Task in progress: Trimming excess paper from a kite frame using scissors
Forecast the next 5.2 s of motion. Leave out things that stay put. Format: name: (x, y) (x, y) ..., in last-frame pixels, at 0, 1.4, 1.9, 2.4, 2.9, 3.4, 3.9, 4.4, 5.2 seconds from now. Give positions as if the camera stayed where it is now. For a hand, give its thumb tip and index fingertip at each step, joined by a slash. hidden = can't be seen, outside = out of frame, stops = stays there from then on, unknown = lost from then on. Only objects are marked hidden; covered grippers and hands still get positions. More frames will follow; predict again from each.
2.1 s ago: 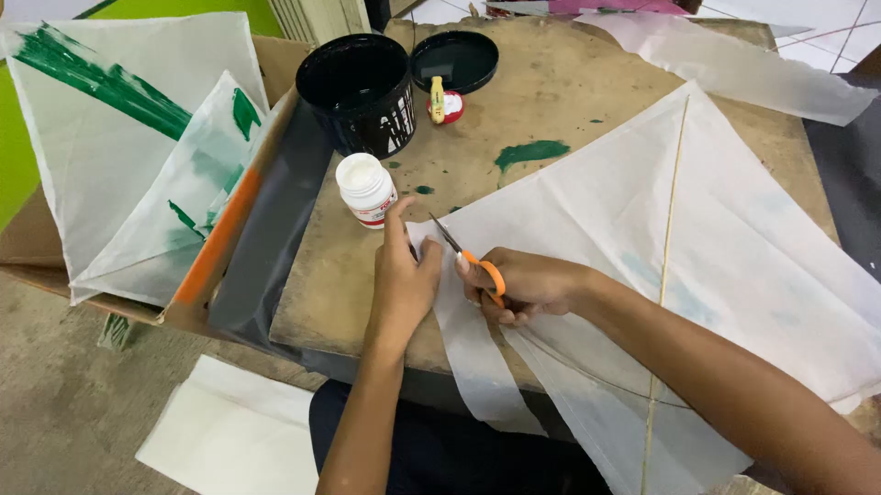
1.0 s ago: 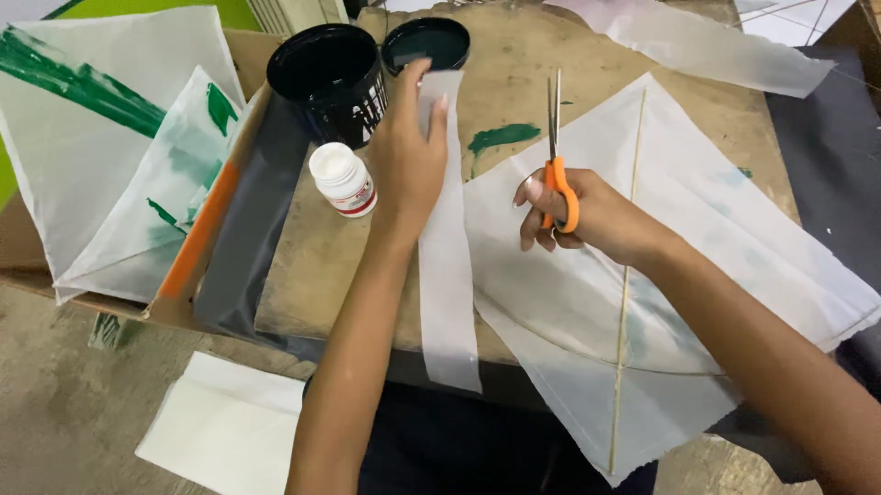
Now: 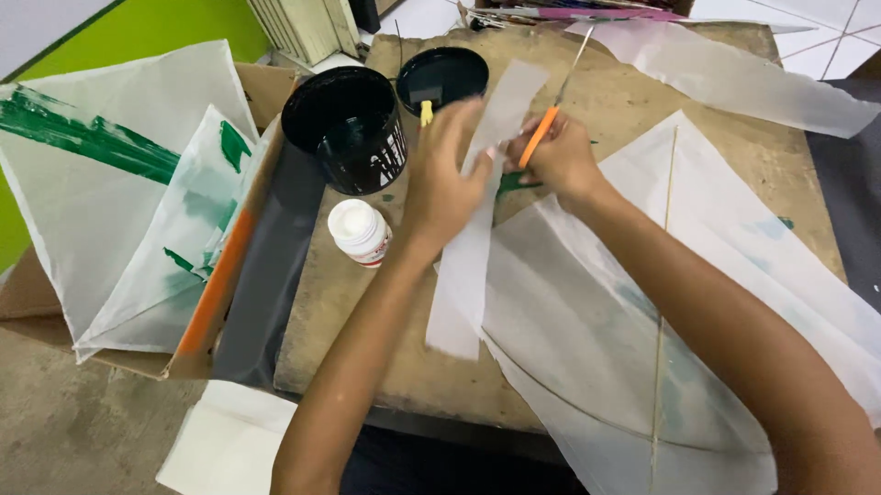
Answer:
orange-handled scissors: (548, 121) (867, 278) outside outside (880, 245) (850, 244) outside outside outside
white paper kite with bamboo frame: (662, 302) (639, 311) (605, 301) (568, 289) (561, 293) (561, 290) (589, 293) (602, 260) (646, 233)
narrow white paper strip: (471, 213) (481, 183) stops
left hand: (486, 150)/(482, 101) (691, 370)/(662, 281) (648, 359)/(635, 276) (653, 342)/(636, 259) (771, 382)/(782, 299) (748, 328)/(731, 252) (770, 384)/(796, 301) (728, 359)/(688, 270) (684, 283)/(650, 217)
right hand: (500, 146)/(523, 131) (797, 292)/(803, 290) outside outside/(876, 315) (831, 267)/(830, 270) (803, 268)/(793, 251) (864, 252)/(845, 242) outside/(867, 235) (870, 275)/(844, 256)

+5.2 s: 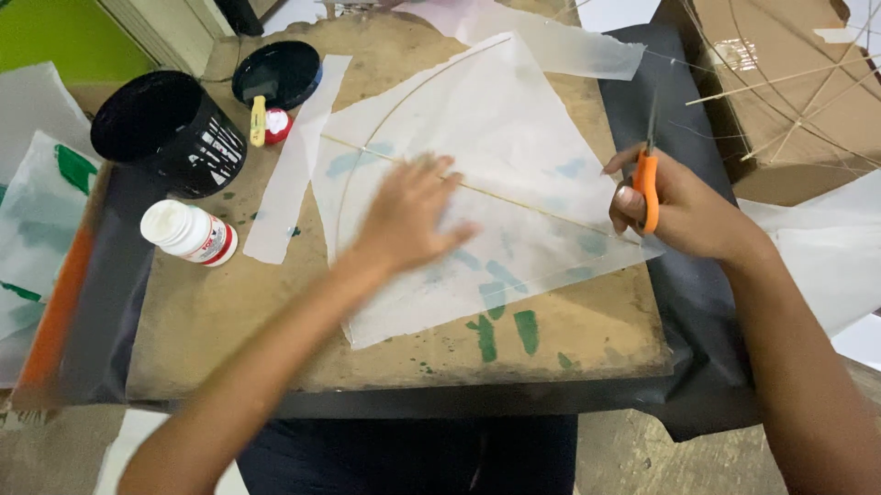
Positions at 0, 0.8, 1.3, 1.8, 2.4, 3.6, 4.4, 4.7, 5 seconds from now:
orange-handled scissors: (648, 165) (561, 236) (560, 244) (510, 310) (470, 302) (481, 335) (485, 359) (473, 353) (473, 350)
white paper kite with bamboo frame: (475, 190) (477, 179) (466, 165) (451, 160) (445, 163) (437, 200) (426, 203) stops
left hand: (481, 227)/(461, 174) (476, 262)/(463, 208) (432, 241)/(438, 184) (427, 293)/(433, 220) (429, 331)/(433, 318) (430, 349)/(427, 336) (407, 330)/(404, 351) (404, 331)/(406, 349) (405, 331)/(409, 344)
right hand: (616, 192)/(610, 181) (548, 274)/(534, 249) (548, 281)/(536, 268) (534, 343)/(513, 359) (461, 316)/(463, 349) (491, 346)/(481, 375) (488, 368)/(510, 406) (464, 361)/(498, 396) (462, 364)/(499, 392)

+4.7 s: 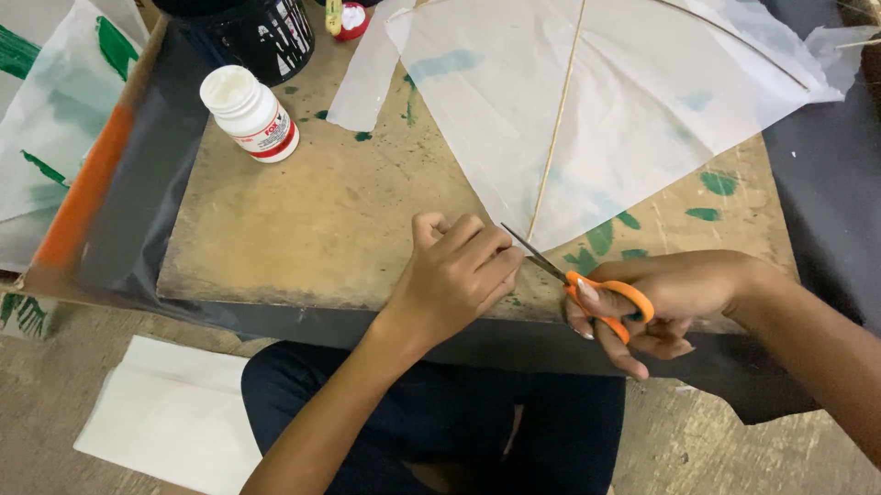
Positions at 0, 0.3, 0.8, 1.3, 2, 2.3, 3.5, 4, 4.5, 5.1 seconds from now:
orange-handled scissors: (578, 283) (577, 280) (576, 285) (567, 288) (559, 293) (559, 289) (557, 293) (554, 293) (552, 297) (545, 297)
white paper kite with bamboo frame: (569, 76) (568, 78) (565, 77) (563, 77) (559, 90) (559, 92) (542, 143) (542, 135) (542, 129) (540, 127)
left hand: (502, 244)/(505, 265) (502, 245)/(507, 261) (506, 250)/(509, 260) (508, 256)/(504, 268) (489, 257)/(495, 273) (492, 255)/(498, 265) (485, 252)/(498, 270) (464, 254)/(494, 270) (471, 267)/(493, 272) (465, 267)/(483, 279)
right hand: (573, 287)/(598, 339) (568, 292)/(601, 335) (569, 303)/(602, 337) (561, 306)/(592, 343) (558, 316)/(598, 340) (557, 295)/(582, 339) (561, 294)/(594, 352) (555, 301)/(598, 342) (560, 298)/(586, 347) (549, 301)/(585, 344)

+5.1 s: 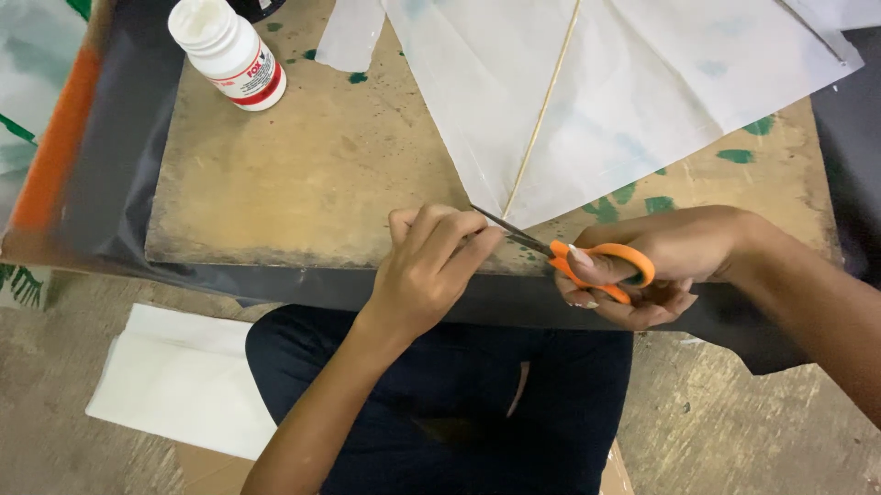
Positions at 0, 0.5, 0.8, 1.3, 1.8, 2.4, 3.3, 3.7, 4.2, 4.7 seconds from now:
orange-handled scissors: (562, 254) (563, 261) (556, 261) (555, 260) (550, 262) (551, 265) (535, 271) (548, 292) (554, 295) (552, 300)
white paper kite with bamboo frame: (560, 55) (561, 53) (565, 51) (564, 52) (563, 50) (560, 51) (557, 51) (550, 51) (553, 48) (542, 83)
left hand: (474, 223)/(493, 236) (475, 229)/(492, 240) (465, 229)/(492, 244) (468, 230)/(491, 246) (462, 236)/(489, 245) (457, 234)/(483, 250) (460, 244)/(469, 249) (449, 258)/(435, 264) (461, 247)/(474, 268) (463, 249)/(474, 269)
right hand: (568, 259)/(603, 303) (566, 278)/(611, 303) (559, 266)/(590, 311) (563, 270)/(598, 310) (550, 282)/(596, 310) (550, 281)/(605, 304) (540, 255)/(565, 320) (545, 326)/(581, 352) (561, 322)/(560, 349) (565, 326)/(553, 348)

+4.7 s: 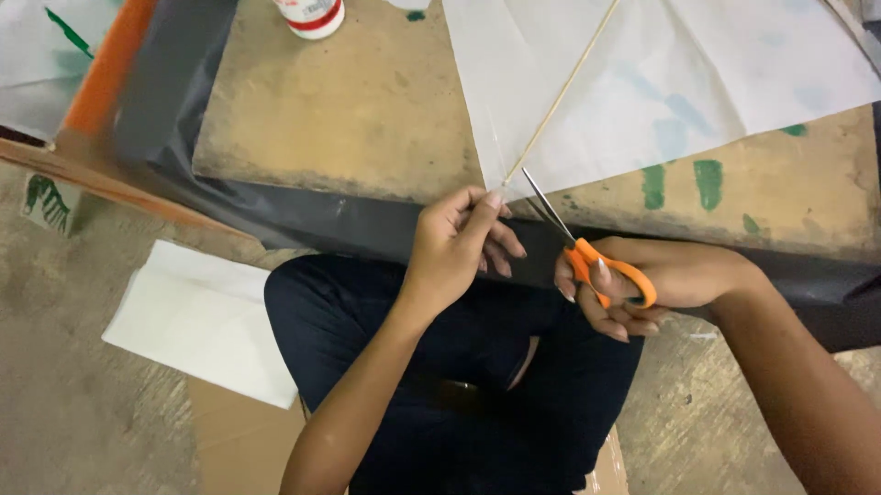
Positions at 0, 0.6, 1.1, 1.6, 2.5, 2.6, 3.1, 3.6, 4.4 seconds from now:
orange-handled scissors: (581, 252) (535, 280) (518, 277) (516, 275) (512, 279) stops
white paper kite with bamboo frame: (599, 30) (567, 82) (555, 97) (554, 98) (557, 97) (557, 97) (556, 91) (561, 87) (564, 85)
left hand: (496, 196)/(504, 219) (476, 232)/(488, 247) (468, 242)/(480, 257) (468, 243)/(479, 260) (470, 248)/(480, 261) (472, 249)/(481, 263) (466, 246)/(475, 261) (468, 250)/(479, 267) (470, 252)/(481, 269)
right hand: (595, 273)/(574, 304) (525, 315)/(555, 337) (501, 301)/(540, 316) (496, 298)/(533, 314) (496, 302)/(524, 319) (496, 304)/(524, 318) (500, 302)/(530, 319) (491, 311)/(519, 320) (490, 304)/(520, 323)

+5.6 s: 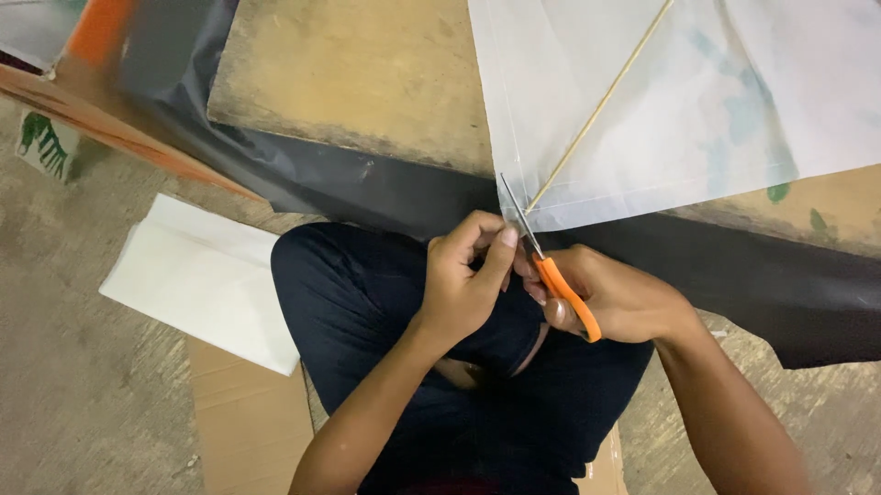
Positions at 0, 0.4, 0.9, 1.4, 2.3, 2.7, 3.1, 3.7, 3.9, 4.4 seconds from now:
orange-handled scissors: (548, 268) (548, 268) (551, 270) (560, 273) (561, 273) (573, 286) (589, 301) stops
white paper kite with bamboo frame: (647, 39) (648, 37) (654, 34) (661, 33) (665, 35) (673, 42) (676, 49) (681, 57) stops
left hand: (512, 230)/(519, 245) (513, 231)/(520, 249) (522, 237)/(525, 258) (536, 237)/(536, 252) (534, 244)/(535, 263) (537, 245)/(537, 262) (540, 233)/(543, 255) (560, 252)/(557, 273) stops
right hand: (530, 297)/(546, 304) (533, 300)/(552, 309) (533, 300)/(557, 309) (538, 308)/(563, 315) (542, 309)/(557, 310) (553, 330)/(571, 329) (565, 338)/(584, 343) (570, 322)/(586, 343) (568, 328)/(590, 343) (575, 322)/(602, 352)

